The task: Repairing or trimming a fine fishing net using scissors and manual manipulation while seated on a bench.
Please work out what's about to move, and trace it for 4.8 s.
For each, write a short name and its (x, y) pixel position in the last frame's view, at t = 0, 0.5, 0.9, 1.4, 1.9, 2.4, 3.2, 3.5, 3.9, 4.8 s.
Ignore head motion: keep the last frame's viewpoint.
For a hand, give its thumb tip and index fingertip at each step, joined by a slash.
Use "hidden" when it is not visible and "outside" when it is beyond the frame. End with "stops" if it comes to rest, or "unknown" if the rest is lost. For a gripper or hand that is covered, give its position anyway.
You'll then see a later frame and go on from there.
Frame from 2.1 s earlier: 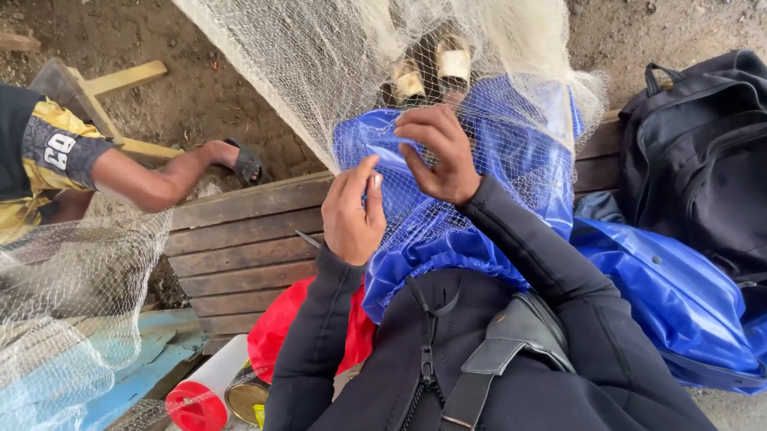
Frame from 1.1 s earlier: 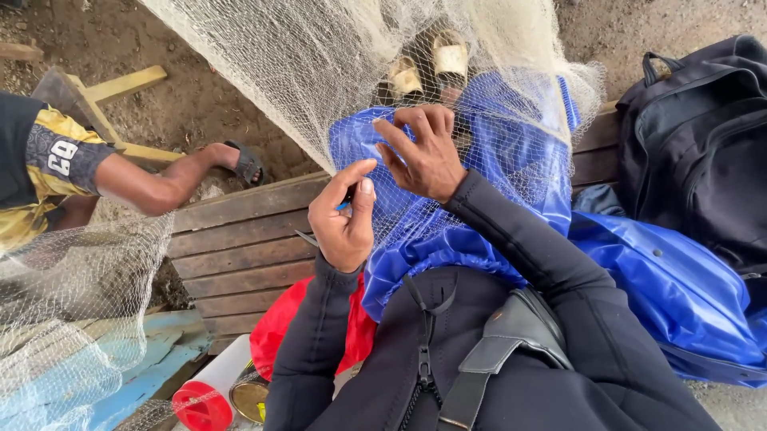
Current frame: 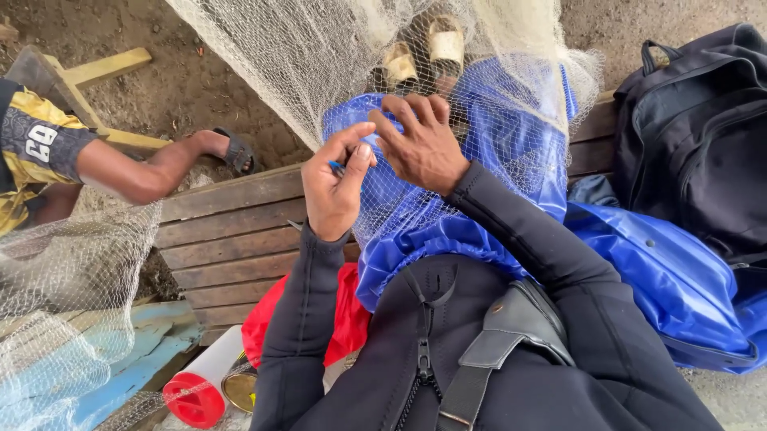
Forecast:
blue netting needle: (336, 166) (322, 158) (322, 154) (317, 161) (313, 167) (309, 174) (317, 131) (326, 125) (335, 124) (294, 208)
white fine-mesh fishing net: (413, 77) (419, 75) (425, 76) (420, 76) (416, 77) (406, 78) (397, 83) (402, 82) (418, 78) (418, 78)
left hand: (363, 144)/(371, 123) (354, 136)/(363, 111) (353, 132)/(365, 108) (370, 181)/(379, 152) (378, 187)/(393, 157) (323, 149)/(345, 128) (359, 117)/(361, 111) (370, 117)/(370, 114) (376, 119)/(372, 115) (296, 208)/(307, 199)
right hand: (381, 134)/(372, 115) (380, 133)/(371, 117) (369, 140)/(374, 128) (363, 124)/(382, 130) (369, 121)/(382, 129) (394, 117)/(385, 138) (409, 104)/(387, 138) (408, 102)/(390, 136) (405, 103)/(388, 138) (365, 137)/(370, 114)

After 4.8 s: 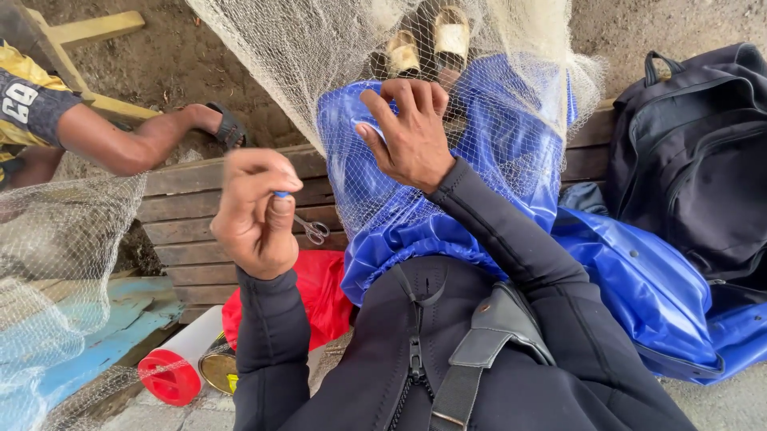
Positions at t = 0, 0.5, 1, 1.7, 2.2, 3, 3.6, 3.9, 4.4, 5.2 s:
blue netting needle: (280, 195) (248, 160) (300, 203) (319, 123) (327, 91) (375, 110) (343, 129) (331, 111) (323, 123) (317, 116)
white fine-mesh fishing net: (419, 69) (430, 83) (431, 94) (418, 90) (413, 81) (426, 72) (426, 71) (426, 72) (414, 77) (421, 72)
left hand: (281, 195)/(295, 186) (225, 165)/(243, 148) (293, 211)/(310, 197) (335, 171)/(352, 167) (321, 82)/(348, 83) (401, 122)/(402, 114) (368, 123)/(376, 118) (354, 99)/(367, 106) (341, 110)/(361, 119) (339, 102)/(356, 110)
right hand: (360, 126)/(367, 103) (378, 116)/(371, 110) (379, 124)/(373, 108) (380, 100)/(384, 109) (392, 90)/(393, 104) (388, 96)/(384, 101) (383, 90)/(383, 94) (384, 95)/(384, 100) (377, 115)/(372, 116) (360, 102)/(379, 100)

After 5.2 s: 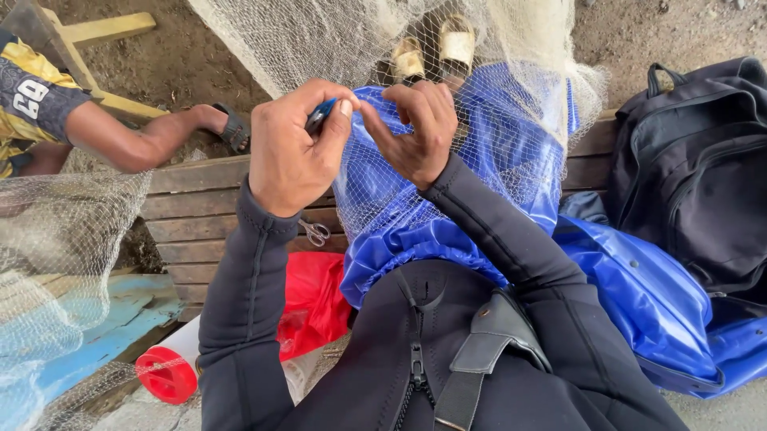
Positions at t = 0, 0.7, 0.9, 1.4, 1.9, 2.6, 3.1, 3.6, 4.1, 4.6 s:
blue netting needle: (320, 115) (315, 120) (312, 134) (309, 133) (304, 132) (314, 138) (320, 141) (308, 102) (340, 101) (354, 106)
white fine-mesh fishing net: (424, 74) (432, 76) (428, 78) (427, 78) (433, 78) (425, 79) (397, 87) (381, 97) (385, 94) (385, 92)
left hand: (342, 101)/(359, 110) (342, 107)/(353, 115) (337, 120)/(348, 129) (333, 119)/(343, 130) (328, 116)/(341, 124) (356, 143)/(376, 134) (336, 143)/(328, 104) (317, 90)/(327, 94) (353, 102)/(350, 91) (384, 123)/(375, 94)
right hand: (363, 103)/(382, 101) (365, 99)/(377, 104) (374, 91)/(376, 88) (377, 80)/(378, 87) (380, 84)/(380, 91) (378, 105)/(370, 117) (379, 93)/(381, 96) (380, 88)/(377, 85) (380, 84)/(379, 82) (380, 98)/(378, 94)

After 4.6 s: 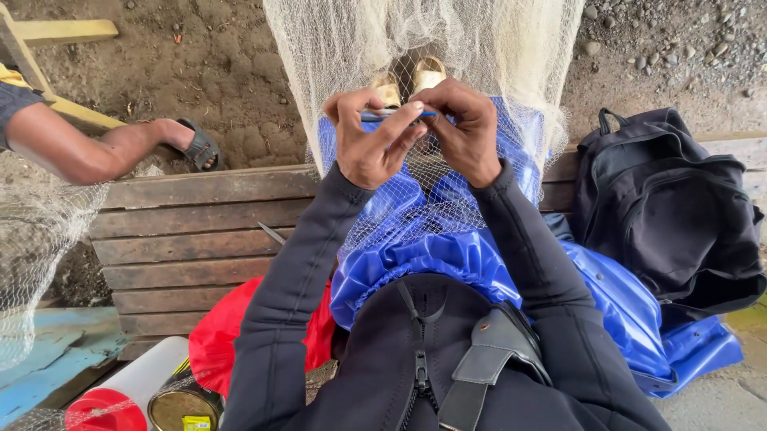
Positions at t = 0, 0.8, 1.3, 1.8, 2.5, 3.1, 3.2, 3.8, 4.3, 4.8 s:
blue netting needle: (393, 114) (391, 126) (390, 133) (388, 147) (377, 129) (370, 132) (370, 136) (362, 156) (366, 142) hidden
white fine-mesh fishing net: (424, 103) (435, 98) (439, 99) (450, 95) (460, 95) (461, 96) (461, 96) (453, 98) (447, 97) (448, 93)
left hand: (421, 131)/(415, 104) (403, 154)/(408, 134) (395, 131)/(400, 119) (398, 137)/(407, 128) (396, 120)/(411, 115) (392, 115)/(409, 118) (392, 120)/(410, 125) (384, 146)/(403, 148) (387, 135)/(395, 129) (407, 160)/(420, 145)
right hand: (419, 107)/(414, 105) (420, 99)/(421, 103) (413, 98)/(413, 96) (404, 108)/(400, 104) (405, 109)/(408, 112) (408, 105)/(408, 107) (409, 102)/(407, 105) (406, 110)/(404, 110) (430, 97)/(425, 83) (406, 112)/(399, 113)

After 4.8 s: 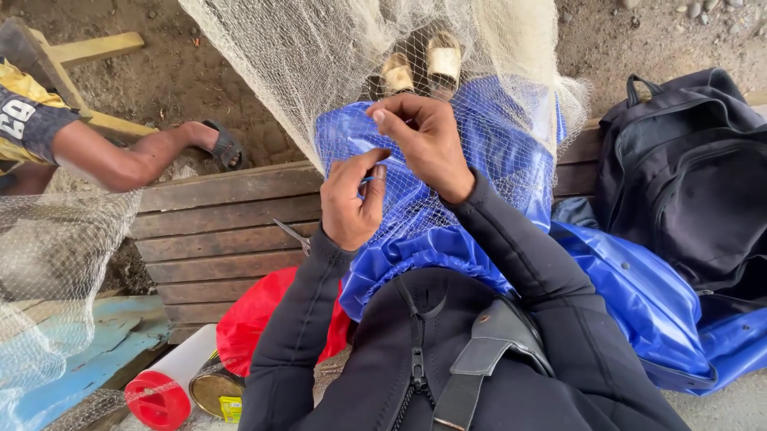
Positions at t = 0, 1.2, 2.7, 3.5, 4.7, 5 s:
blue netting needle: hidden (324, 184) (291, 79) (390, 171) hidden hidden
white fine-mesh fishing net: (417, 89) (396, 98) (448, 113) (439, 114) (419, 102) (416, 103)
left hand: (379, 163)/(391, 146) (332, 189)/(344, 190) (348, 77)/(356, 100) (439, 233)/(443, 232) (376, 174)/(375, 157) (367, 171)/(365, 155)
right hand: (373, 113)/(368, 114) (389, 101)/(381, 111) (386, 148)/(380, 138) (406, 164)/(385, 143) (393, 111)/(382, 103) (386, 103)/(373, 94)

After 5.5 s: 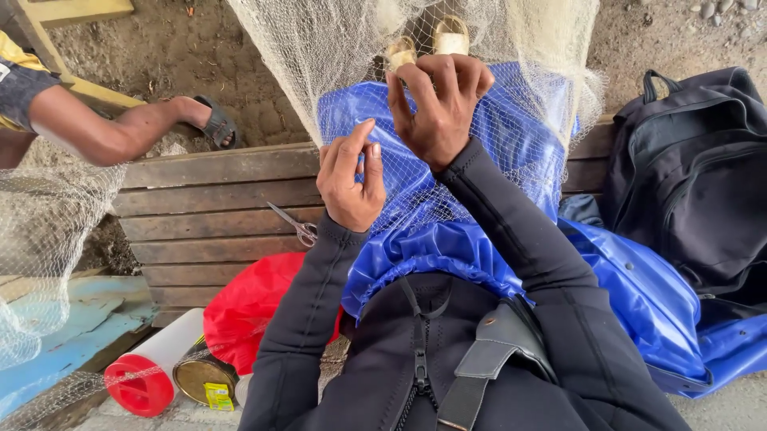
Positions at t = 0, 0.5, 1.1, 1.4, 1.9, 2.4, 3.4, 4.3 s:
blue netting needle: hidden hidden hidden hidden hidden hidden (366, 104) (389, 93)
white fine-mesh fishing net: (429, 74) (425, 76) (423, 77) (426, 75) (424, 74) (419, 77) (417, 83) (417, 89)
left hand: (373, 144)/(371, 123) (385, 152)/(385, 131) (377, 163)/(377, 142) (377, 167)/(375, 145) (379, 179)/(377, 156) (378, 184)/(376, 162) (359, 111)/(368, 97) (391, 87)/(399, 83)
right hand: (396, 69)/(402, 81) (402, 89)/(405, 99) (402, 100)/(390, 103) (396, 117)/(387, 99) (378, 109)/(396, 99) (383, 98)/(387, 98) (389, 99)/(390, 103) (395, 110)/(391, 102)

